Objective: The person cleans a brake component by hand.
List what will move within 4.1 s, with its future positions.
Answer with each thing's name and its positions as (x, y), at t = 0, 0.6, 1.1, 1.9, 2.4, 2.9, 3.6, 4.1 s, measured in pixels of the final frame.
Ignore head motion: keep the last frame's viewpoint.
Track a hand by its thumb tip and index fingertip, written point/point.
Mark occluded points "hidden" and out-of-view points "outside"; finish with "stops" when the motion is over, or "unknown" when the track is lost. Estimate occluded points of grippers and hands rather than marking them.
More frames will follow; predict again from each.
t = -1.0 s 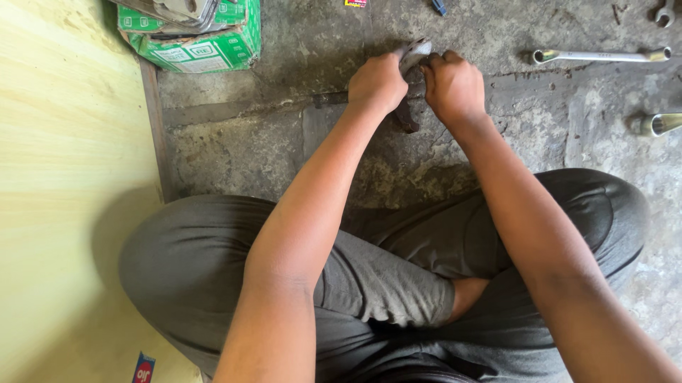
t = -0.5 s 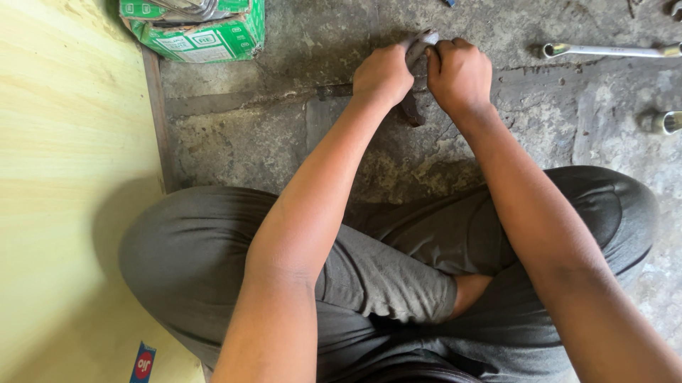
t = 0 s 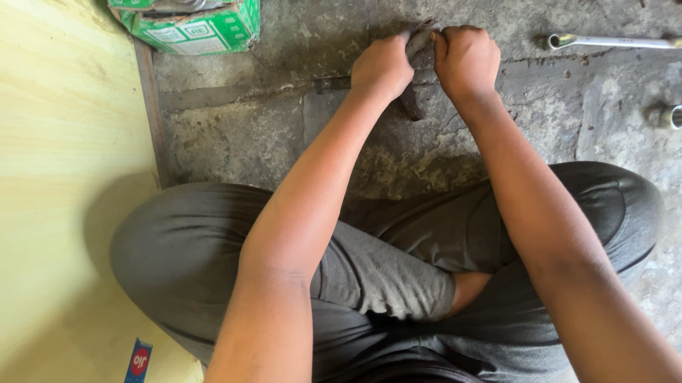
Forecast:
curved metal brake shoe: (411, 55) (413, 55) (412, 57) (410, 61) (413, 65) (424, 51) (432, 48) (433, 45)
small dark piece of sandpaper: (438, 33) (440, 36) (478, 22) (473, 24) (479, 9) (441, 59) (443, 63) (451, 51)
left hand: (398, 63)/(409, 41) (400, 65)/(409, 43) (399, 61)/(409, 38) (397, 62)/(404, 39) (413, 52)/(413, 36) (409, 88)/(410, 50) (400, 89)/(414, 42) (403, 92)/(410, 59)
right hand: (434, 37)/(443, 46) (437, 43)/(444, 56) (464, 21)/(478, 28) (456, 25)/(469, 28) (466, 12)/(474, 13) (429, 61)/(438, 67) (429, 62)/(437, 59) (431, 62)/(441, 64)

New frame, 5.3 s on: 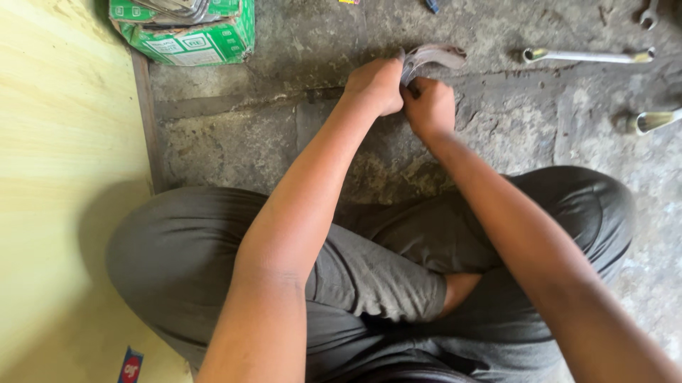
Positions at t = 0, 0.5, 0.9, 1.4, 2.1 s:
small dark piece of sandpaper: (412, 90) (415, 88) (433, 61) (426, 73) (419, 83)
left hand: (388, 94)/(397, 51) (387, 95)/(396, 50) (389, 97)/(396, 55) (390, 97)/(394, 70) (388, 95)/(394, 65)

